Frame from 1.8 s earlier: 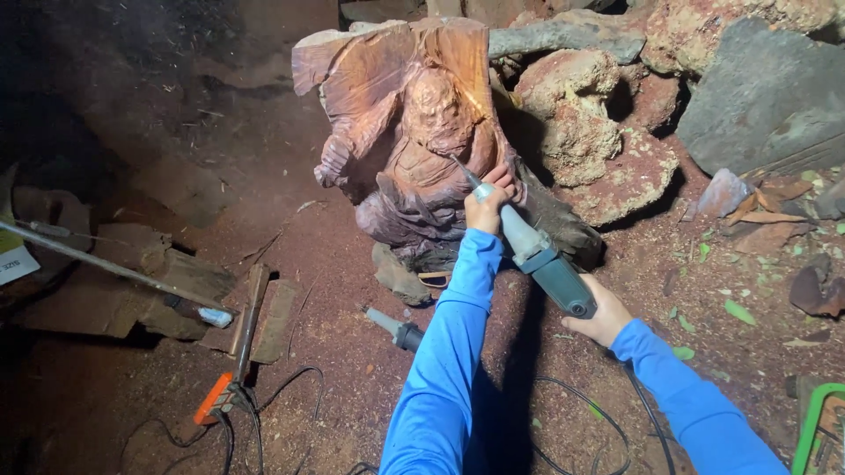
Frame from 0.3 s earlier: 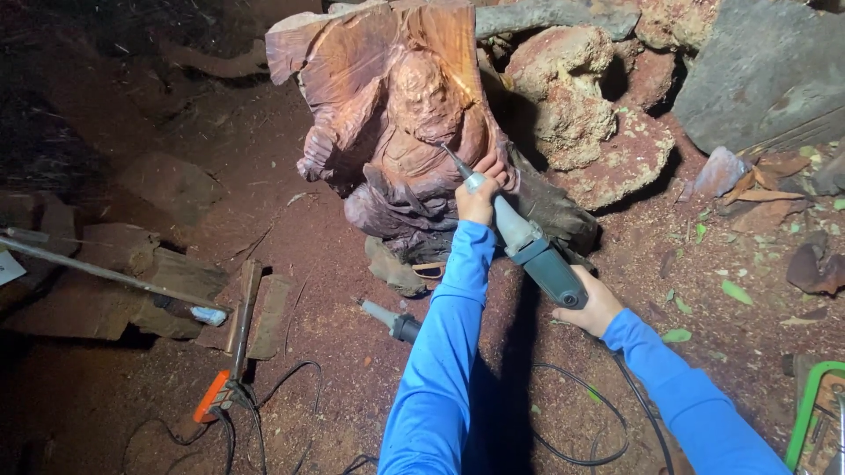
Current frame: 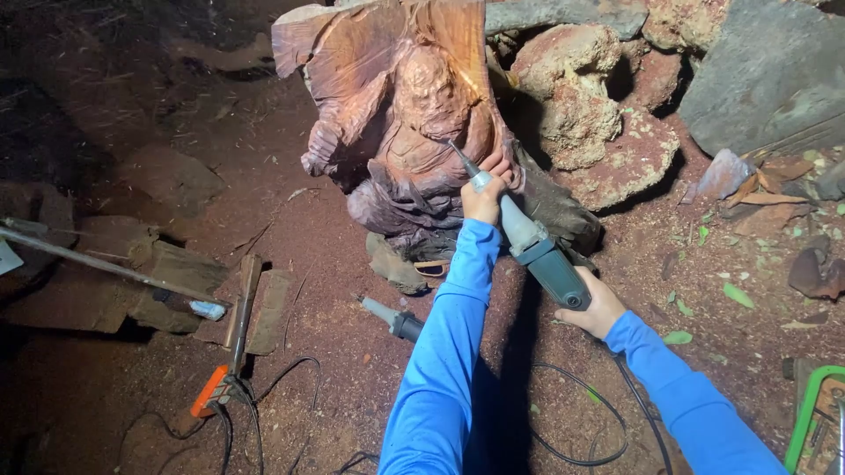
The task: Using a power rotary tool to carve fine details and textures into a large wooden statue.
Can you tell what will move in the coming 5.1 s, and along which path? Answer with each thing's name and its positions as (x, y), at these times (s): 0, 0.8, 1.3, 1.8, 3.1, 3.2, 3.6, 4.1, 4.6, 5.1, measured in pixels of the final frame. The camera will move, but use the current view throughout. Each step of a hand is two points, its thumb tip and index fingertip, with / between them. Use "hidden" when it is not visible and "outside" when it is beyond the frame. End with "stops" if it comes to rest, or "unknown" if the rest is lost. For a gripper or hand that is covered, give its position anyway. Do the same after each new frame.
left hand: (506, 180)/(497, 154) (508, 174)/(497, 150) (515, 163)/(501, 158) (516, 162)/(506, 159) (521, 161)/(516, 160) stops

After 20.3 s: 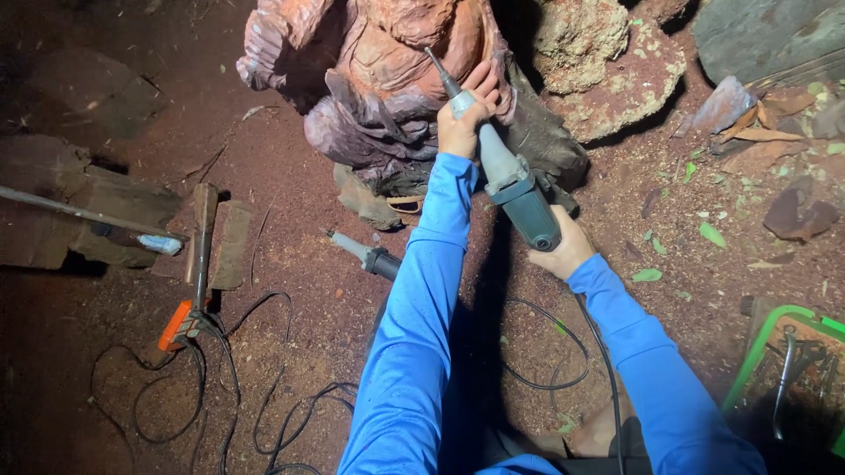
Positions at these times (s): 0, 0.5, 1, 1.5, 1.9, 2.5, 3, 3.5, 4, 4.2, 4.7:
grey and teal rotary carving tool: (507, 178) (506, 175) (508, 174) (510, 166) (514, 168) (518, 159) (515, 162) (512, 161) (498, 160) (499, 163) (498, 171)
left hand: (492, 108)/(488, 66) (489, 103)/(490, 73) (492, 103)/(490, 87) (490, 96)/(486, 90) (495, 93)/(488, 68) (497, 68)/(489, 54) (496, 72)/(487, 55) (501, 70)/(494, 60) (481, 70)/(487, 66) (482, 78)/(481, 80) (486, 87)/(483, 67)
right hand: (531, 252)/(538, 217) (531, 251)/(539, 214) (532, 248)/(541, 212) (537, 245)/(543, 202) (540, 249)/(542, 201) (542, 237)/(557, 194) (532, 237)/(556, 167) (523, 242)/(547, 159) (514, 245)/(533, 167) (510, 251)/(530, 171) (506, 255)/(530, 176)

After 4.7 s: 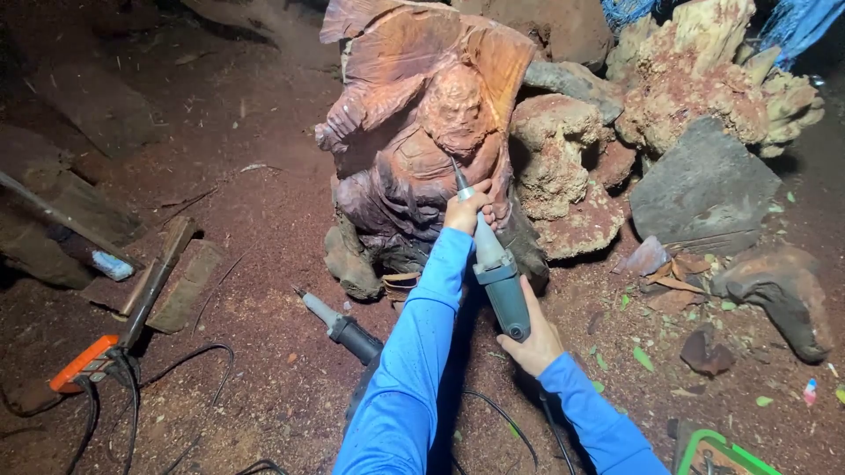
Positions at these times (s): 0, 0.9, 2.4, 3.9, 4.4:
grey and teal rotary carving tool: (494, 264) (496, 267) (512, 262) (504, 259) (510, 264)
left hand: (493, 198)/(490, 184) (496, 203)/(496, 193) (507, 195)/(509, 189) stops
right hand: (494, 337)/(522, 272) (490, 335)/(520, 271) (517, 330)/(536, 264) (518, 324)/(536, 261) (513, 333)/(537, 269)

